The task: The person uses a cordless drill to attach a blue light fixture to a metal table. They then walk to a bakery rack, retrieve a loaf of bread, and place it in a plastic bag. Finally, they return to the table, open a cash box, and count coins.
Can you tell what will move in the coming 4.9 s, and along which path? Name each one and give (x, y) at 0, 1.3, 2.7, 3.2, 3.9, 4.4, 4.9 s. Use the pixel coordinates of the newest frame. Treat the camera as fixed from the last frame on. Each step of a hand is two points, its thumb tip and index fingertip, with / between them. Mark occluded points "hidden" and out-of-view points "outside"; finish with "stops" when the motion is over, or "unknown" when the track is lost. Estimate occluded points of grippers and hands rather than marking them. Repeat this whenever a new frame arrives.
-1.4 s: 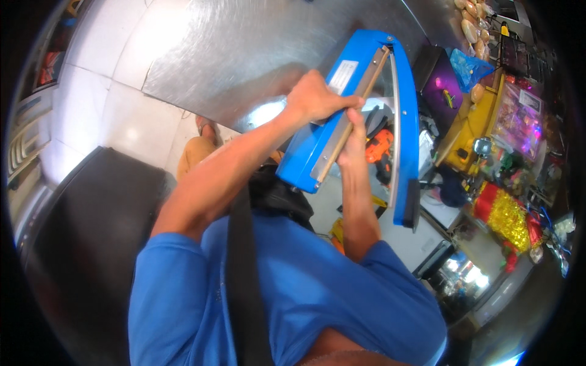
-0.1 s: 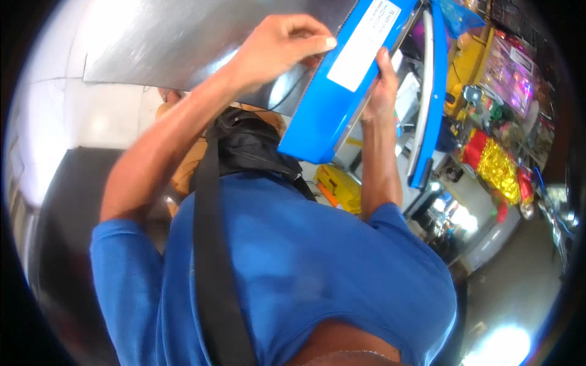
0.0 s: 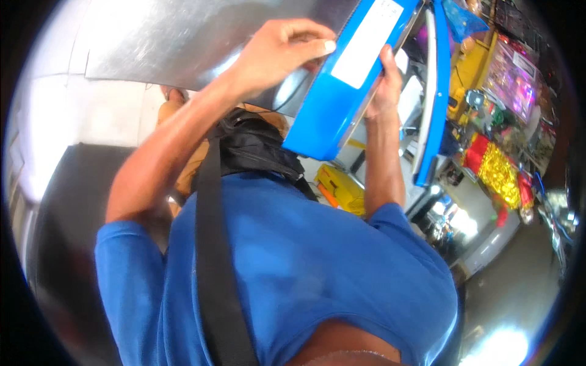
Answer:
blue heat sealer: (355, 75) (293, 47) (301, 33) stops
left hand: (330, 43)/(334, 41) (266, 119)/(248, 101) (266, 117)/(265, 98) (254, 120)/(256, 106) (325, 108)/(334, 98) (338, 51)/(336, 39) (383, 137)/(388, 134)
right hand: (387, 48)/(354, 37) (302, 34)/(287, 25) (283, 97)/(290, 87) (337, 70)/(336, 55) (359, 103)/(365, 95) (359, 123)/(363, 121) (392, 138)/(395, 135)

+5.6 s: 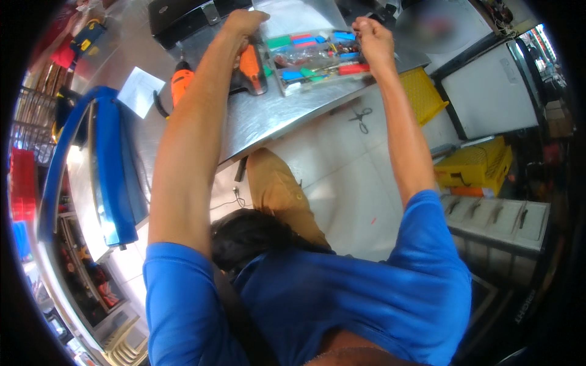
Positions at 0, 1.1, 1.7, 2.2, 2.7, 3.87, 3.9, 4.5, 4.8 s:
clear pouch of colorful tools: (316, 58) (332, 53) hidden hidden hidden hidden hidden hidden hidden
left hand: (268, 14)/(261, 14) (306, 88)/(298, 58) (263, 279)/(269, 259) (154, 324)/(154, 309) (120, 319)/(126, 311) (96, 335)/(96, 335) (95, 338)/(96, 338) outside unknown
right hand: (361, 20)/(356, 20) (361, 76)/(357, 53) (243, 261)/(224, 243) (110, 252)/(99, 234) (112, 245)/(111, 234) (87, 260)/(89, 257) (87, 263)/(89, 260) (70, 296)/(69, 291) (89, 321)/(89, 316)

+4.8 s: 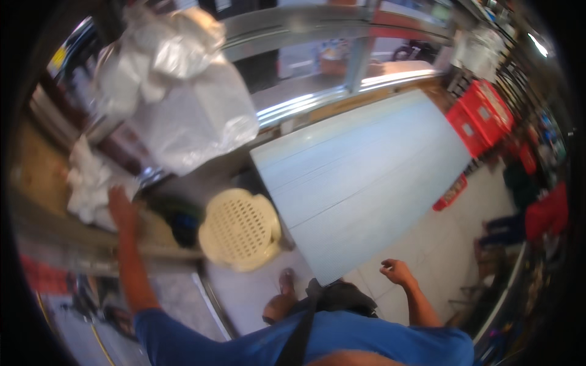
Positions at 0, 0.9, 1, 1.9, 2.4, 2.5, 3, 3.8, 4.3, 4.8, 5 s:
small clear plastic bag: hidden hidden hidden hidden (125, 202) (122, 200) (124, 198) (130, 193) (209, 238) (421, 278) (434, 277)
left hand: (130, 202)/(121, 188) (121, 214)/(119, 212) (115, 215)/(113, 212) (127, 214)/(125, 203) (131, 213)/(133, 212) (131, 212)/(131, 211) (135, 209)/(135, 208) (129, 221)/(132, 219) (266, 270)/(265, 268) (399, 321)/(396, 315) (429, 299)/(425, 294)
right hand: (381, 268)/(384, 263) (311, 242)/(313, 231) (254, 242)/(251, 228) (133, 206)/(131, 196) (125, 207)/(125, 196) (124, 203)/(124, 194) (128, 202)/(128, 196) (138, 185)/(140, 177) (225, 242)/(226, 232) (431, 278)/(425, 282) (447, 275)/(442, 278)

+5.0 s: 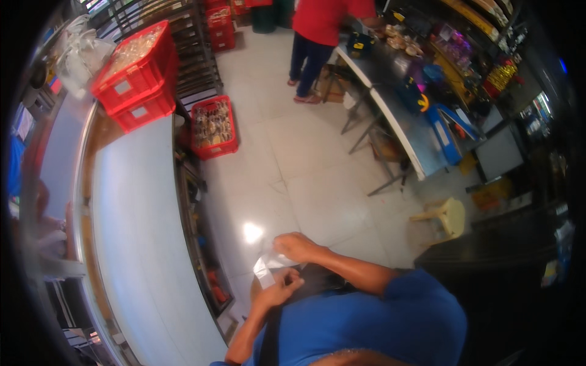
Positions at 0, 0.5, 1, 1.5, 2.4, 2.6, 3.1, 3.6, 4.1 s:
small clear plastic bag: (270, 265) (261, 112) (257, 40) (267, 3) outside outside outside outside (390, 1)
left hand: (296, 280)/(290, 276) (242, 106)/(246, 103) (248, 41)/(247, 38) (266, 2)/outside outside outside outside outside (389, 2)/(390, 3)
right hand: (274, 246)/(279, 249) (271, 103)/(274, 107) (265, 32)/(265, 35) (271, 1)/(272, 4) outside outside outside outside (394, 1)/(393, 2)

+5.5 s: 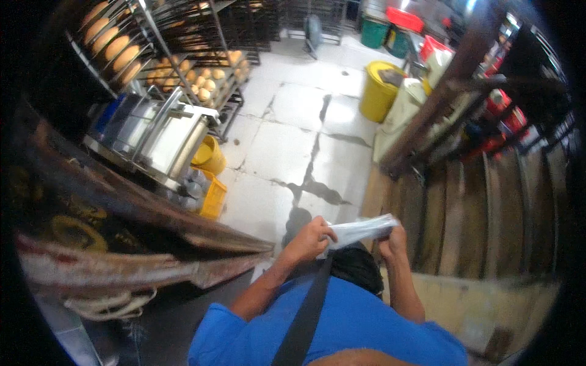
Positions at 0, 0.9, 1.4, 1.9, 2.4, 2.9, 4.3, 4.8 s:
small clear plastic bag: (361, 231) (321, 71) (279, 39) (262, 34) (264, 29) (265, 24) (260, 11) (263, 4)
metal baking tray: hidden (248, 6) (248, 6) (248, 6) (249, 6) (259, 8) (264, 1) (264, 1)
golden filled bread: hidden hidden hidden hidden (247, 13) (247, 13) (269, 13) (265, 14)
left hand: (323, 243)/(332, 237) (311, 69)/(311, 64) (272, 43)/(268, 38) (259, 35)/(253, 34) (264, 28)/(257, 29) (265, 24)/(258, 24) (260, 12)/(255, 11) (264, 6)/(261, 4)
right hand: (382, 221)/(383, 215) (332, 79)/(330, 77) (309, 30)/(309, 32) (274, 8)/(274, 10) (253, 12)/(252, 13) (267, 12)/(267, 14) (266, 4)/(267, 7) (266, 7)/(262, 9)

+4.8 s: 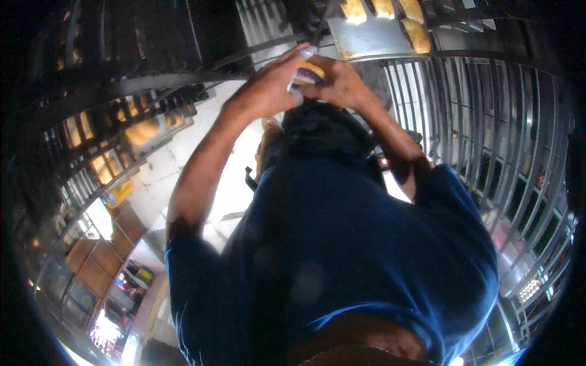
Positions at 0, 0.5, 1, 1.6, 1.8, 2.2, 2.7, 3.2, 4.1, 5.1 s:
small clear plastic bag: (304, 71) (278, 61) (291, 87) (301, 79) (305, 73) (308, 68) (293, 60) (216, 154) (163, 282) hidden
golden filled bread: (310, 72) (296, 68) (288, 98) (289, 85) (295, 77) (298, 76) (285, 68) (205, 182) (165, 268) hidden
golden filled bread: (418, 37) (418, 37) (418, 37) (421, 38) (421, 31) outside (378, 26) (211, 194) (154, 298) hidden
left hand: (290, 89)/(306, 54) (272, 92)/(277, 53) (277, 101)/(278, 54) (283, 97)/(284, 49) (283, 95)/(282, 47) (292, 91)/(283, 44) (277, 90)/(272, 38) (217, 188)/(192, 157) (167, 293)/(166, 288) (133, 299)/(136, 300)
right hand: (304, 87)/(306, 64) (286, 72)/(291, 60) (312, 77)/(321, 67) (397, 25)/(402, 22) (396, 9)/(399, 14) (369, 9)/outside (371, 48)/(372, 14) (238, 167)/(213, 151) (161, 273)/(160, 271) (138, 295)/(139, 297)

